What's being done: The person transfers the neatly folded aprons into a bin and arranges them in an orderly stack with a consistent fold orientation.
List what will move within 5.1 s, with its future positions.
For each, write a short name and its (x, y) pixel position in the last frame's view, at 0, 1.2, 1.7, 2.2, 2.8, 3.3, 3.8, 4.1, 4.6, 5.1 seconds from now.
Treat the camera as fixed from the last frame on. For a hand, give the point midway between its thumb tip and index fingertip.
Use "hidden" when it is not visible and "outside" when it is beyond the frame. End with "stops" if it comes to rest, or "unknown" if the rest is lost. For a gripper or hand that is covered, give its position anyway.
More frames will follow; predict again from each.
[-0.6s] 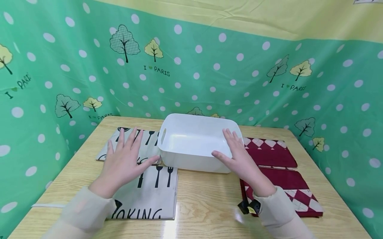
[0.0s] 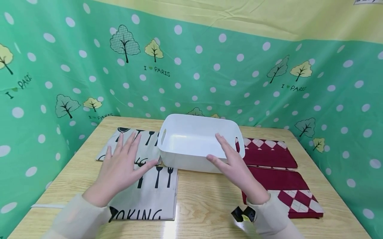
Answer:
right hand: (210, 145) (199, 155) (194, 160) (187, 169) (182, 173) (178, 176) (176, 179) (174, 181) (173, 185) (174, 185)

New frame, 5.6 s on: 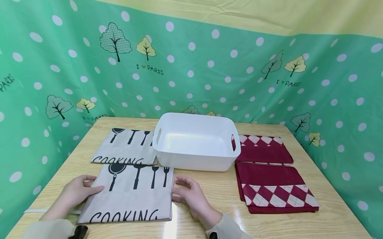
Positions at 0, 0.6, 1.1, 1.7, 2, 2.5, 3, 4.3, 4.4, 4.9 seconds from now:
folded white apron with black utensil print: (132, 193) (131, 193) (130, 194) (129, 195) (130, 193) (132, 190) (133, 188) (138, 182) (139, 181) (145, 178)
left hand: (95, 184) (95, 187) (96, 187) (97, 185) (97, 184) (97, 177) (97, 175) (98, 170) (99, 169) (102, 166)
right hand: (172, 185) (169, 187) (164, 188) (162, 190) (162, 190) (166, 186) (169, 184) (178, 177) (178, 177) (185, 172)

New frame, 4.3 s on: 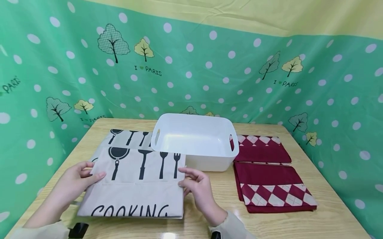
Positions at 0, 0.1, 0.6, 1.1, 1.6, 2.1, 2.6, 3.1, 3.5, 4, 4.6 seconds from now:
folded white apron with black utensil print: (136, 183) (137, 182) (144, 179) (151, 174) (157, 168) (162, 164) (169, 158) (173, 153) (178, 148) (183, 144) (188, 137)
left hand: (97, 171) (97, 170) (100, 168) (109, 166) (114, 158) (118, 154) (123, 148) (130, 144) (136, 139) (139, 134) (147, 128)
right hand: (177, 178) (177, 178) (184, 173) (192, 167) (197, 162) (202, 157) (210, 149) (214, 145) (219, 142) (222, 137) (227, 131)

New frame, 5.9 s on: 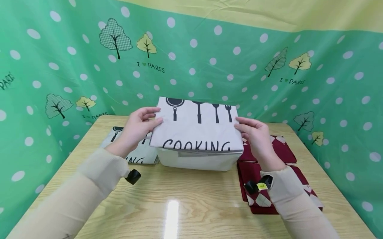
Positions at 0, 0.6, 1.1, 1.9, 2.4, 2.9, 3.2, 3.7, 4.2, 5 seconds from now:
folded white apron with black utensil print: (197, 125) (200, 125) (201, 127) (200, 133) (199, 146) stops
left hand: (158, 113) (163, 114) (165, 115) (166, 122) (169, 124) (169, 123) (171, 122) (174, 125) (175, 130) (177, 139)
right hand: (235, 120) (236, 120) (235, 123) (233, 129) (232, 130) (232, 130) (232, 129) (234, 130) (238, 135) (246, 141)

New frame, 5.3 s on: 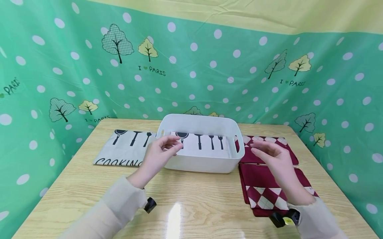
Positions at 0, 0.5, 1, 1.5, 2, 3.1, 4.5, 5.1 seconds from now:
left hand: (179, 143) (180, 146) (183, 149) (189, 152) (193, 159) (208, 164) (226, 177) (235, 184)
right hand: (253, 145) (258, 147) (264, 148) (272, 151) (276, 157) (278, 165) (289, 172) (295, 175)

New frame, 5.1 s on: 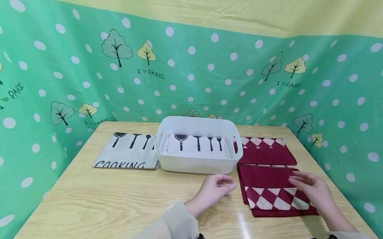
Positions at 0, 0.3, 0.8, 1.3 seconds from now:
left hand: (234, 185) (234, 184) (237, 184) (241, 187)
right hand: (293, 175) (294, 176) (301, 178) (306, 181)

